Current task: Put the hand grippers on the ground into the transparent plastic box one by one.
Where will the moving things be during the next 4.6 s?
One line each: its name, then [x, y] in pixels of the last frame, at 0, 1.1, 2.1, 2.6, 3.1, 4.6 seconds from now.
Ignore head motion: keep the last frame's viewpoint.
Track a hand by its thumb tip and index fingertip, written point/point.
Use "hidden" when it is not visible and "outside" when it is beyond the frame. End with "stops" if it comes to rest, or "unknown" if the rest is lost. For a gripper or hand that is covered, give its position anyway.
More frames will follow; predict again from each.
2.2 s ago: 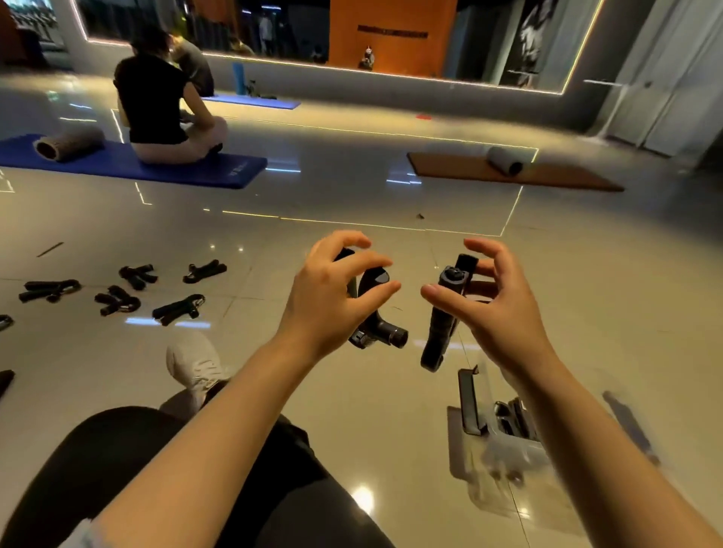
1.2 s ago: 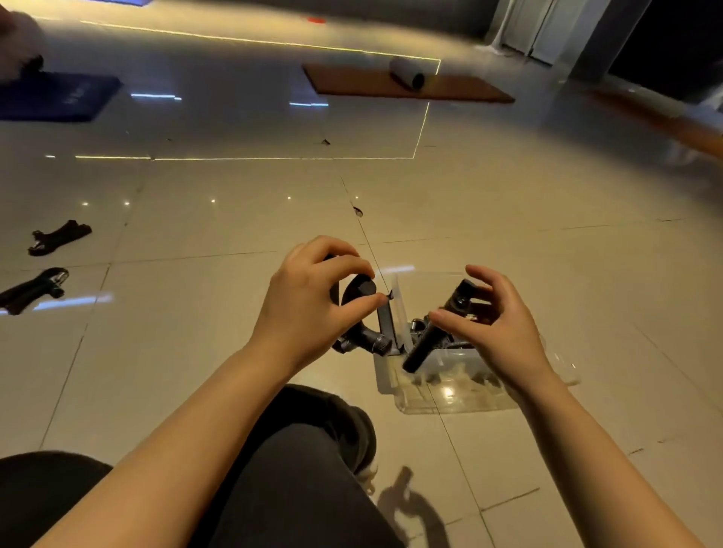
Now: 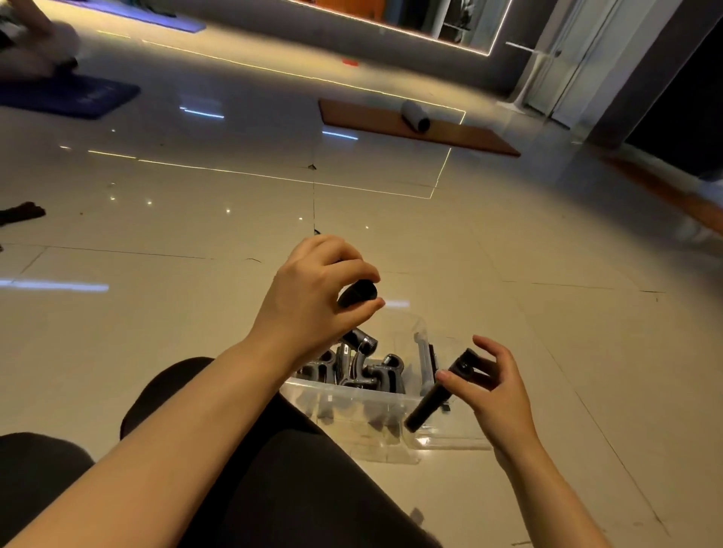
black hand gripper: [443, 390] [374, 347] [350, 366] stops
black hand gripper: [356, 311] [325, 313] [304, 314] [328, 292] [359, 299] [318, 374]
left hand: [385, 302]/[372, 281] [338, 308]/[327, 303] [313, 306]/[307, 298] [338, 286]/[327, 284] [355, 293]/[348, 278] [319, 380]/[302, 351]
right hand: [436, 373]/[469, 335] [370, 318]/[388, 323] [359, 381]/[353, 347] [363, 335]/[364, 318] [380, 304]/[380, 294] [308, 363]/[310, 354]

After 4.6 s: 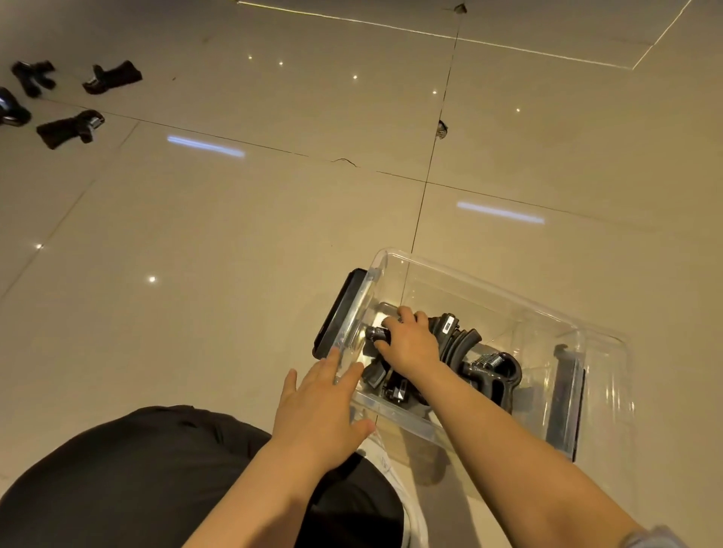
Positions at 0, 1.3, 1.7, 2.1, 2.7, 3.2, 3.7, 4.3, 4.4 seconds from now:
left hand: [375, 412]/[362, 349] [211, 532]/[236, 491] outside outside outside outside outside outside [6, 110]/outside
right hand: [379, 339]/[386, 324] [357, 517]/[352, 447] outside [25, 149]/[34, 127] outside outside outside [27, 59]/[30, 49] [55, 84]/[56, 74]

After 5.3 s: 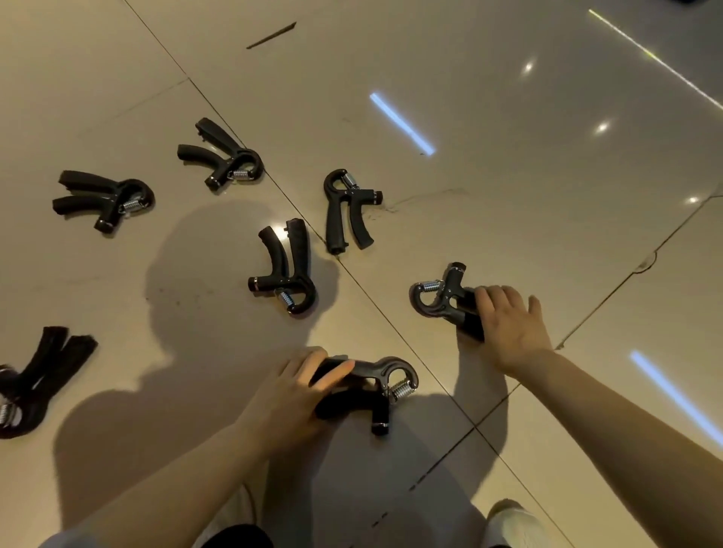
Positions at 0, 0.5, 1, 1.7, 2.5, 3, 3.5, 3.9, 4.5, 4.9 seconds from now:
black hand gripper: [367, 390] [344, 381] [342, 373] hidden hidden hidden hidden hidden hidden hidden
black hand gripper: [450, 301] [467, 368] [478, 388] hidden hidden hidden hidden hidden hidden hidden
left hand: [347, 406]/[346, 360] [355, 408]/[346, 350] [377, 406]/[396, 369] unknown
right hand: [477, 331]/[476, 292] [453, 384]/[463, 321] [461, 386]/[459, 366] unknown

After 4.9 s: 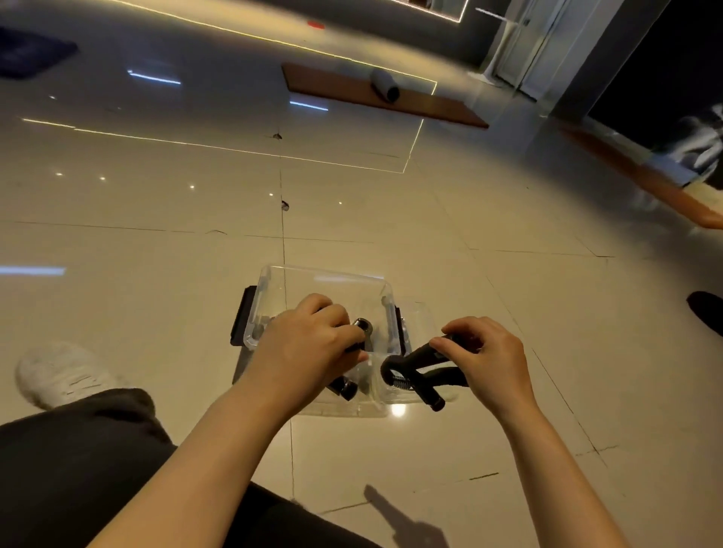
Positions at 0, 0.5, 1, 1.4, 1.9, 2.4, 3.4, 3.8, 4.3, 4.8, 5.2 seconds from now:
black hand gripper: [345, 367] [326, 318] [263, 308] [285, 308] [277, 308] [270, 314] [278, 310] [285, 310] [307, 327] [325, 342] [325, 343]
black hand gripper: [423, 371] [385, 333] [372, 310] [357, 324] [358, 328] [352, 332] [353, 345] [351, 339] [347, 329] [343, 318] [343, 318]
left hand: [362, 363]/[355, 347] [331, 278]/[324, 283] [286, 278]/[276, 283] [304, 276]/[297, 280] [301, 278]/[292, 282] [290, 280]/[284, 285] [292, 269]/[287, 273] [286, 252]/[286, 258] [294, 273]/[287, 258] [274, 334]/[273, 291] [277, 334]/[270, 304]
right hand: [434, 339]/[440, 334] [394, 305]/[401, 308] [394, 298]/[395, 300] [378, 319]/[374, 319] [378, 318]/[376, 322] [355, 317]/[360, 310] [348, 333]/[346, 325] [318, 301]/[303, 276] [329, 316]/[322, 306] [335, 334]/[339, 326] [336, 337]/[342, 322]

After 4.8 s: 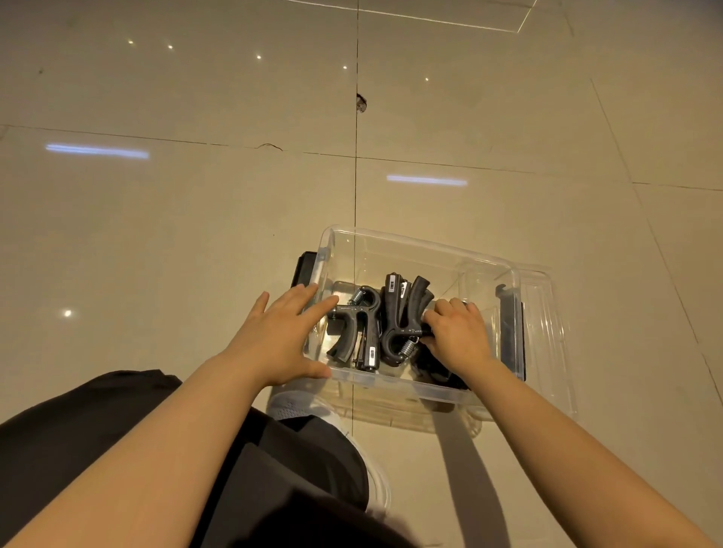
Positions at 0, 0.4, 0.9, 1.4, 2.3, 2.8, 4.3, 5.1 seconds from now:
left hand: [335, 367]/[338, 288] [340, 368]/[333, 302] [332, 378]/[337, 314] [310, 356]/[332, 315] [310, 347]/[330, 314] [247, 393]/[257, 335] unknown
right hand: [422, 337]/[428, 323] [423, 343]/[435, 319] [409, 351]/[407, 310] [407, 353]/[405, 320] [451, 331]/[461, 302] [382, 384]/[370, 358] outside outside

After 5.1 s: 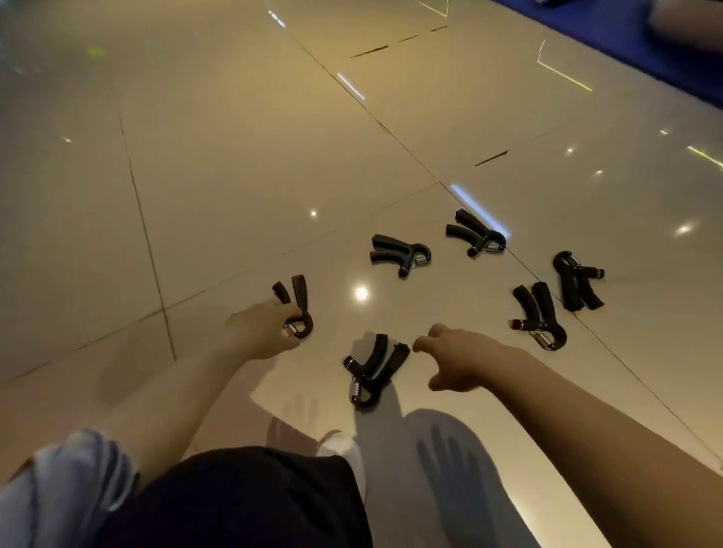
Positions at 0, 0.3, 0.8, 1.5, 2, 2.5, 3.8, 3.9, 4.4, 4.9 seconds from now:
black hand gripper: [294, 308] [293, 308] [330, 339] [373, 363] [377, 373] [382, 358] [534, 386] [673, 458] hidden hidden
black hand gripper: [374, 371] [369, 368] [383, 375] [451, 407] [450, 411] [465, 339] [676, 466] outside hidden hidden
left hand: [302, 333]/[300, 306] [305, 342]/[299, 315] [357, 381]/[342, 363] [383, 380]/[381, 359] [350, 356]/[368, 342] [374, 367]/[381, 329] [604, 427]/[609, 380] outside unknown
right hand: [431, 381]/[408, 340] [394, 365]/[380, 345] [415, 387]/[399, 353] [480, 475]/[479, 446] [475, 456]/[475, 412] [447, 330]/[475, 313] [661, 434]/[719, 424] outside unknown

